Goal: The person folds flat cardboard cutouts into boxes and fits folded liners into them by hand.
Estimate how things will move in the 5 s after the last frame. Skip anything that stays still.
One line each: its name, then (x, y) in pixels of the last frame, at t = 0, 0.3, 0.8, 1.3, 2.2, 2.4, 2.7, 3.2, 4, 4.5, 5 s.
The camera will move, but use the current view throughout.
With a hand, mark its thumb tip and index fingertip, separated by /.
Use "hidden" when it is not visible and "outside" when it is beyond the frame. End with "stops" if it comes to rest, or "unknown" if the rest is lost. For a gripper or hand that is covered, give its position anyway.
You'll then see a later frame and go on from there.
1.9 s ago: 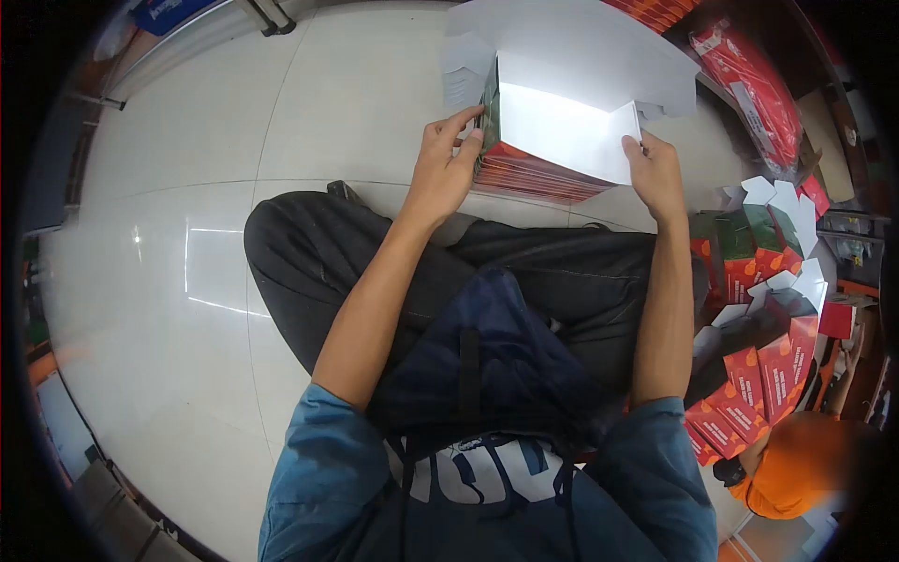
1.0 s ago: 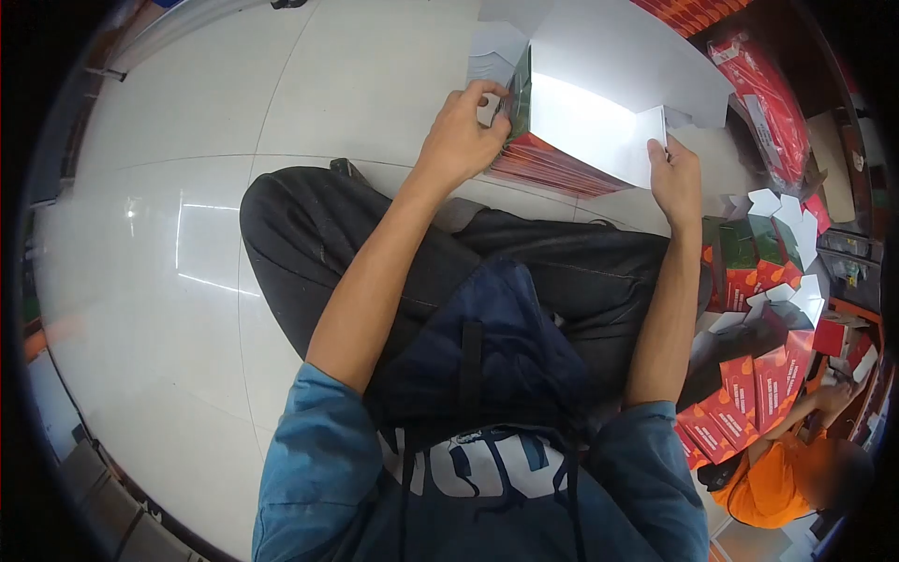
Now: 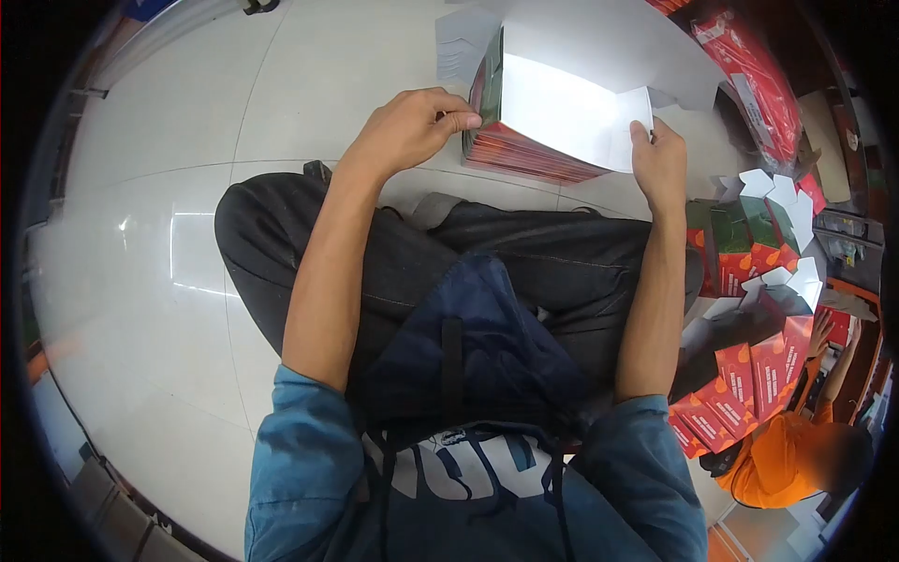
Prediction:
red and green cardboard box with white interior: (573, 98) (576, 98) (568, 94) (566, 92) (570, 81) (570, 80) (560, 89) (562, 96) (571, 93) (571, 93) hidden
red and green cardboard box with white interior: (780, 344) (780, 344) (780, 344) (780, 344) (780, 344) (780, 344) (780, 344) (780, 344) (790, 358) (873, 370) (576, 87)
left hand: (476, 119)/(469, 118) (479, 120)/(465, 118) (474, 121)/(464, 119) (467, 129)/(463, 122) (473, 135)/(469, 124) (475, 135)/(471, 125) (474, 140)/(472, 127) (497, 127)/(478, 117) (484, 114)/(488, 77) (491, 118)/(484, 78) (484, 121)/(476, 80)
right hand: (636, 122)/(634, 120) (634, 123)/(640, 118) (493, 127)/(499, 105) (488, 127)/(493, 114) (485, 60)/(502, 78) (488, 62)/(502, 82) (544, 84)/(551, 73) (523, 121)/(550, 85) (816, 300)/(842, 302) unknown

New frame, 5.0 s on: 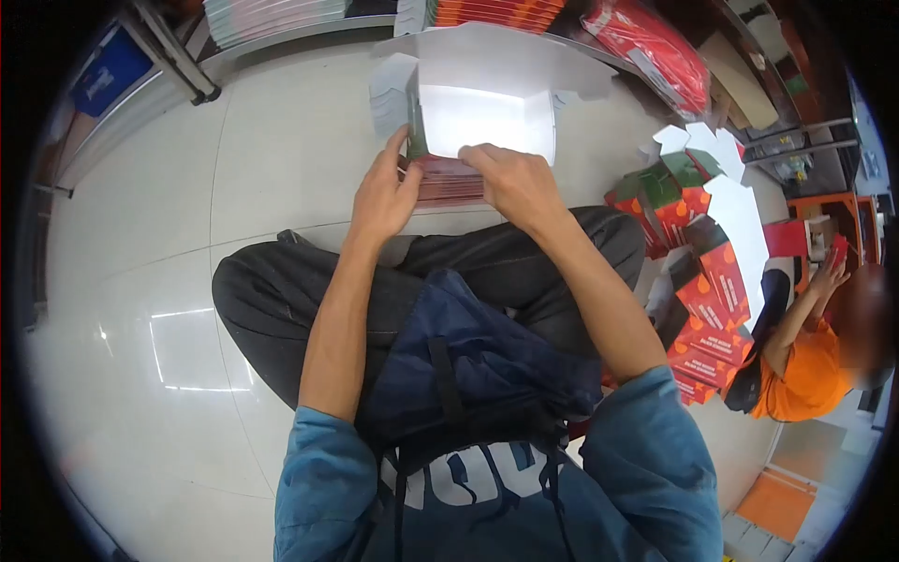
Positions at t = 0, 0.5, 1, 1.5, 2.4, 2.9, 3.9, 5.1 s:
red and green cardboard box with white interior: (485, 112) (492, 118) (491, 137) (491, 141) (494, 138) (494, 131) (517, 131) (517, 143)
left hand: (416, 162)/(402, 131) (416, 172)/(412, 131) (408, 172)/(409, 135) (405, 172)/(407, 136) (415, 181)/(409, 142) (424, 155)/(406, 130) (442, 138)/(438, 136) (462, 148)/(447, 121)
right hand: (487, 172)/(469, 157) (488, 186)/(470, 166) (477, 195)/(468, 181) (558, 130)/(564, 135) (547, 120)/(563, 122) (430, 114)/(454, 126) (453, 124)/(479, 139) (727, 241)/(738, 243)

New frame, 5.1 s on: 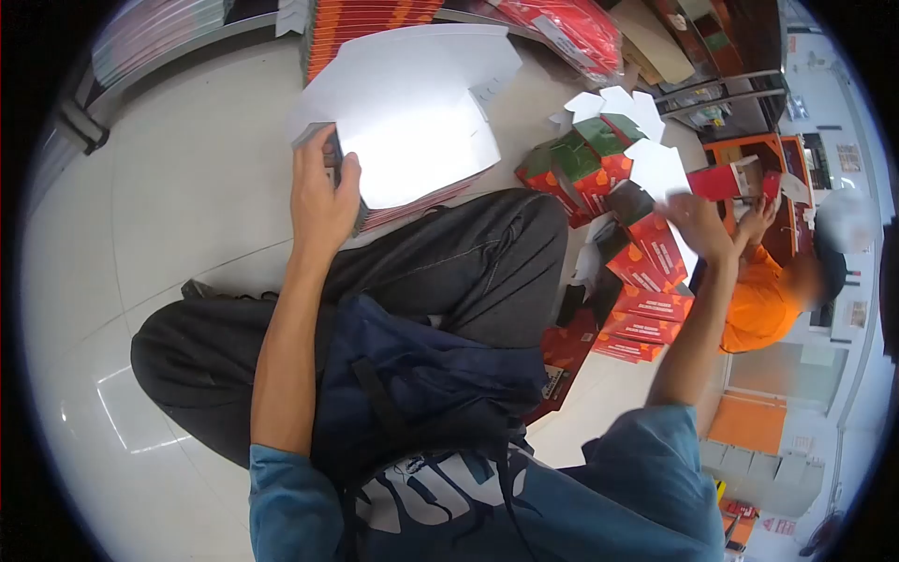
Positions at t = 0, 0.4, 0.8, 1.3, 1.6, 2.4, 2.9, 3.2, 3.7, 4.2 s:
red and green cardboard box with white interior: (657, 228) (725, 184) hidden hidden outside (419, 129) (425, 135) (422, 137) (428, 133) (413, 121)
right hand: (657, 208)/(668, 206) (773, 211)/(770, 196) unknown

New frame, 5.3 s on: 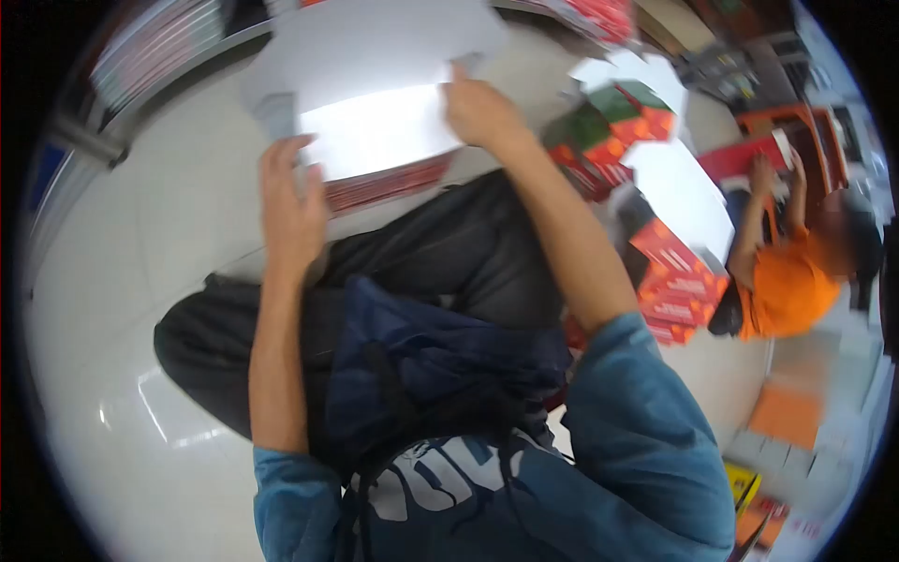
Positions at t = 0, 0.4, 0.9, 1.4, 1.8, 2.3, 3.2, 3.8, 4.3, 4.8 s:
red and green cardboard box with white interior: (674, 225) (674, 225) (674, 225) (674, 225) (770, 196) (53, 377) (222, 115) (362, 97) (360, 107) (360, 111)
left hand: (315, 167)/(307, 137) (293, 124)/(286, 110) (296, 84)/(292, 104) (249, 133)/(268, 127) (252, 136)/(255, 140) unknown
right hand: (444, 93)/(455, 81) (457, 91)/(465, 82) (441, 81)/(445, 86) (657, 210)/(670, 187) (811, 233)/(808, 216) unknown

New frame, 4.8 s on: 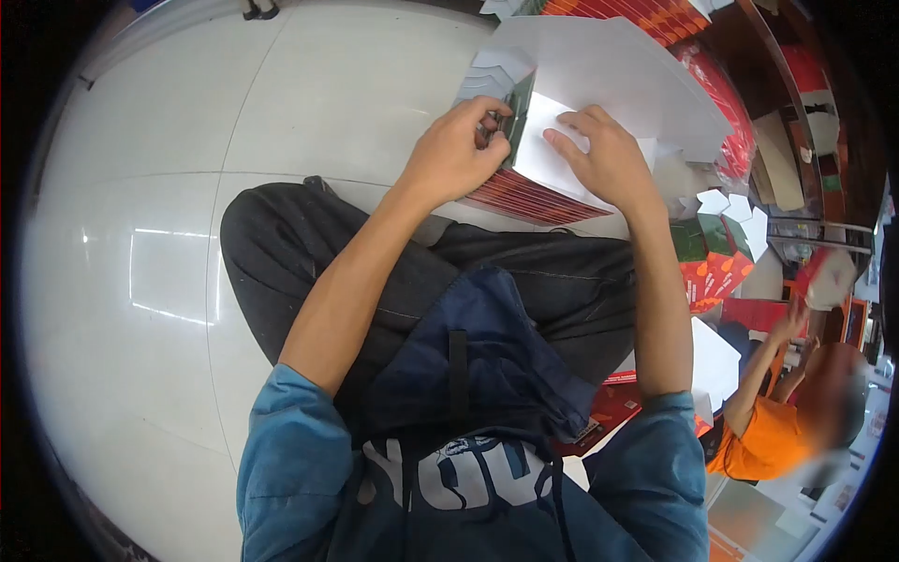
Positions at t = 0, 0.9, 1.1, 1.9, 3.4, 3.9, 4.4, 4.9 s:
red and green cardboard box with white interior: (583, 140) (598, 137) (596, 134) (590, 144) (561, 112) (565, 117) (570, 123) (581, 125)
left hand: (498, 139)/(504, 111) (526, 100)/(515, 93) (526, 92)/(518, 92) (525, 93)/(519, 91) (598, 125)/(574, 126) (587, 125)/(565, 131) stops
right hand: (552, 137)/(568, 125) (551, 87)/(560, 112) (551, 87)/(559, 114) (646, 141)/(645, 155) (576, 140)/(571, 133) (566, 143)/(564, 141) stops

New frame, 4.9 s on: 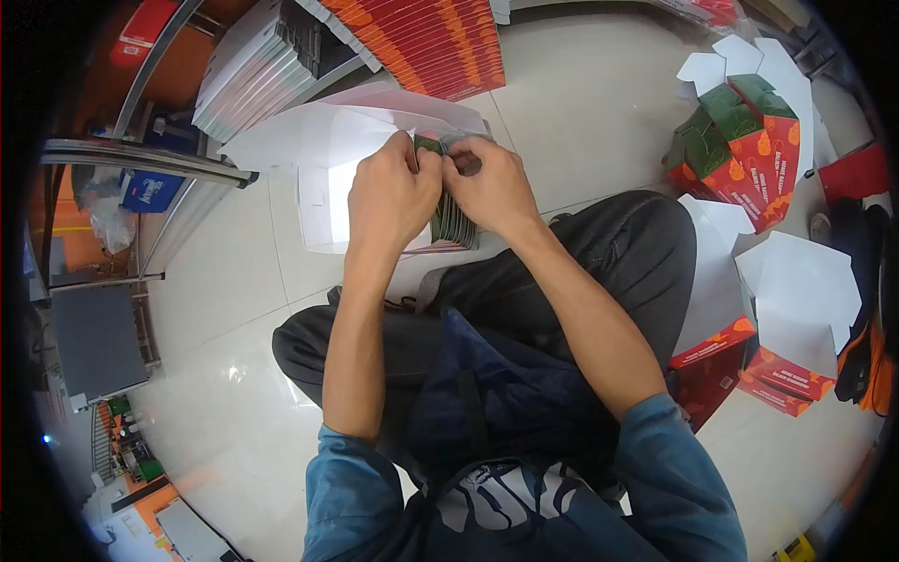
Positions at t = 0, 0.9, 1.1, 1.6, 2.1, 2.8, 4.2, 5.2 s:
red and green cardboard box with white interior: (358, 190) (374, 187) (360, 185) (375, 179) (275, 266) (275, 266) hidden hidden
red and green cardboard box with white interior: (714, 295) (714, 295) (714, 295) (705, 310) (740, 310) (660, 27) (337, 186) (353, 185)
left hand: (425, 149)/(411, 169) (436, 126)/(434, 142) (438, 123)/(441, 137) (376, 183)/(364, 170) (312, 215)/(297, 240) (454, 132)/(453, 85) (307, 237)/(300, 219) (313, 242)/(308, 226)
right hand: (443, 162)/(451, 152) (446, 165)/(449, 150) (445, 166)/(448, 146) (700, 329)/(702, 306) (786, 362)/(783, 347) (770, 67)/(741, 30) (379, 244)/(370, 240) (287, 197)/(328, 193)

